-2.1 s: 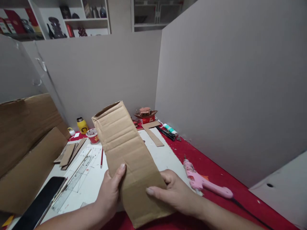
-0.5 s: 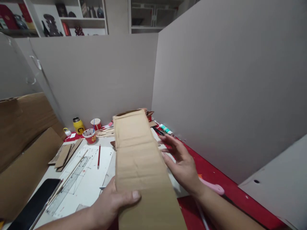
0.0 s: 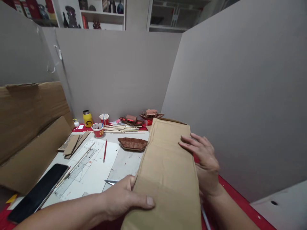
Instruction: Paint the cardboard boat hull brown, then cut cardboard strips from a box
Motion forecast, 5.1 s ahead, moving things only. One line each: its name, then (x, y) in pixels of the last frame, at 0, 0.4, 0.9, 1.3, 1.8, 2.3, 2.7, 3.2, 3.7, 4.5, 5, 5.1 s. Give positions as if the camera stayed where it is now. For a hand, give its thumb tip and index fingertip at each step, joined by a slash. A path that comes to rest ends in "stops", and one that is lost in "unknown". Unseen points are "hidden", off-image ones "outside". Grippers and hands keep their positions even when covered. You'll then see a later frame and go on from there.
brown cardboard sheet: (166, 176) (165, 175) (164, 179) (162, 180) (159, 176) (151, 145) (150, 146) (148, 153) (151, 143) (152, 163) (162, 158) (162, 156)
left hand: (158, 205)/(166, 195) (158, 200)/(166, 192) (156, 193)/(163, 190) (155, 190)/(161, 188) (155, 189)/(160, 186) (145, 174)/(147, 172) (143, 169)/(147, 170) (140, 161)/(146, 167) (142, 168)/(148, 168) (147, 168)/(150, 169) (149, 178)/(151, 173) (150, 179)/(152, 176)
right hand: (179, 153)/(179, 145) (178, 155)/(167, 147) (179, 162)/(167, 151) (179, 187)/(164, 175) (178, 182)/(169, 167) (167, 177)/(153, 172) (160, 187)/(148, 175) (157, 194)/(145, 183) unknown

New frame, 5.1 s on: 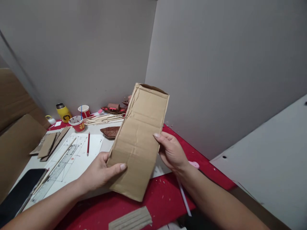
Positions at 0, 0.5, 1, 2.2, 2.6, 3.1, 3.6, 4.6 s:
brown cardboard sheet: (139, 141) (137, 143) (147, 125) (148, 127) (141, 133) (145, 139) (138, 115) (117, 99)
left hand: (128, 165)/(131, 161) (124, 162)/(123, 162) (114, 143)/(113, 147) (117, 154)/(122, 150) (120, 164)/(126, 157) (126, 171)/(131, 170) (120, 159)/(123, 156) (110, 125)/(110, 122)
right hand: (153, 134)/(149, 137) (152, 137)/(145, 135) (162, 127)/(161, 131) (162, 128)/(162, 130) (157, 129)/(155, 130) (149, 142)/(154, 127) (143, 125)/(144, 107) (122, 107)/(117, 96)

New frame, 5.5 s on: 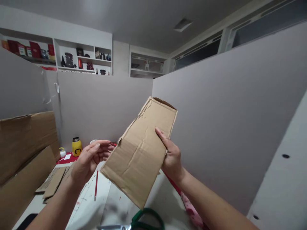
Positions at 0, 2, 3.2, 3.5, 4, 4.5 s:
brown cardboard sheet: (141, 150) (121, 144) (92, 131) (86, 130) (77, 118) (58, 127)
scissors with green and orange handles: (133, 225) (133, 225) (143, 201) (137, 199) (121, 171) (108, 170)
left hand: (102, 145)/(110, 144) (120, 156)/(121, 163) (99, 142)/(95, 147) (96, 142)/(90, 146) (93, 138)/(88, 137) (69, 136)/(69, 142)
right hand: (154, 147)/(157, 130) (122, 161)/(114, 178) (145, 217)/(148, 217) (135, 224)/(144, 213) (119, 179)/(115, 183) (102, 173)/(99, 180)

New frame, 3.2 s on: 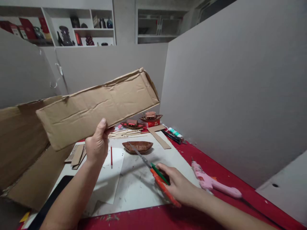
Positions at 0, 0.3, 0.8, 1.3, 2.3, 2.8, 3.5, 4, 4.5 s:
brown cardboard sheet: (98, 109) (92, 108) (80, 95) (63, 106) (97, 108) (99, 113) (129, 141) (126, 160) (134, 159)
scissors with green and orange handles: (153, 169) (150, 168) (135, 144) (119, 145) (118, 145) (129, 150) (171, 198) (177, 217) (182, 212)
left hand: (107, 119)/(104, 125) (104, 119)/(99, 123) (100, 115)/(96, 115) (77, 115)/(78, 120) (98, 120)/(101, 123) (102, 125)/(105, 127) (144, 159)/(142, 161) (144, 176)/(139, 174) (166, 207)/(164, 207)
right hand: (156, 181)/(158, 180) (147, 186)/(155, 178) (130, 152)/(127, 155) (114, 148)/(113, 154) (111, 152)/(112, 148) (121, 159)/(124, 154) (159, 200)/(166, 207) (173, 229)/(162, 221) (174, 224)/(171, 224)

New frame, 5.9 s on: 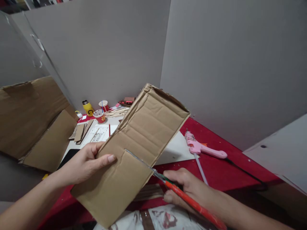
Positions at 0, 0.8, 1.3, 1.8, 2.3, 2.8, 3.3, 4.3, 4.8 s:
brown cardboard sheet: (130, 157) (133, 159) (131, 159) (121, 164) (104, 164) (91, 173) (86, 192) (77, 175) (77, 173)
scissors with green and orange handles: (166, 182) (166, 178) (160, 177) (144, 170) (129, 163) (115, 157) (114, 155) (129, 156) (130, 155)
left hand: (116, 156)/(116, 159) (120, 156)/(124, 155) (120, 159)/(126, 157) (111, 166)/(120, 162) (97, 164)/(107, 160) (83, 166)/(93, 160) (83, 165)/(92, 160) (69, 162)/(72, 158) (72, 162)/(73, 159)
right hand: (160, 195)/(175, 195) (174, 186)/(167, 197) (162, 189)/(164, 195) unknown

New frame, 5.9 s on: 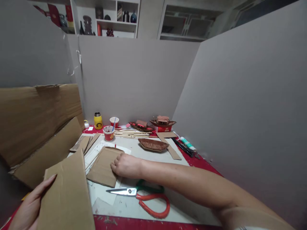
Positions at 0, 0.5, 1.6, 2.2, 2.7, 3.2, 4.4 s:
brown cardboard sheet: (66, 195) (60, 204) hidden (133, 186) (136, 182) (139, 186) (145, 174)
cardboard offcut with folded edge: (105, 166) (101, 157) (84, 157) stops
brown painted boat hull: (153, 146) (153, 146) (154, 145) (143, 141) stops
left hand: (63, 183)/(69, 179) (47, 187)/(52, 179) unknown
right hand: (116, 168)/(115, 167) (114, 162)/(110, 158) (161, 154)/(161, 136) (147, 147)/(145, 133) unknown

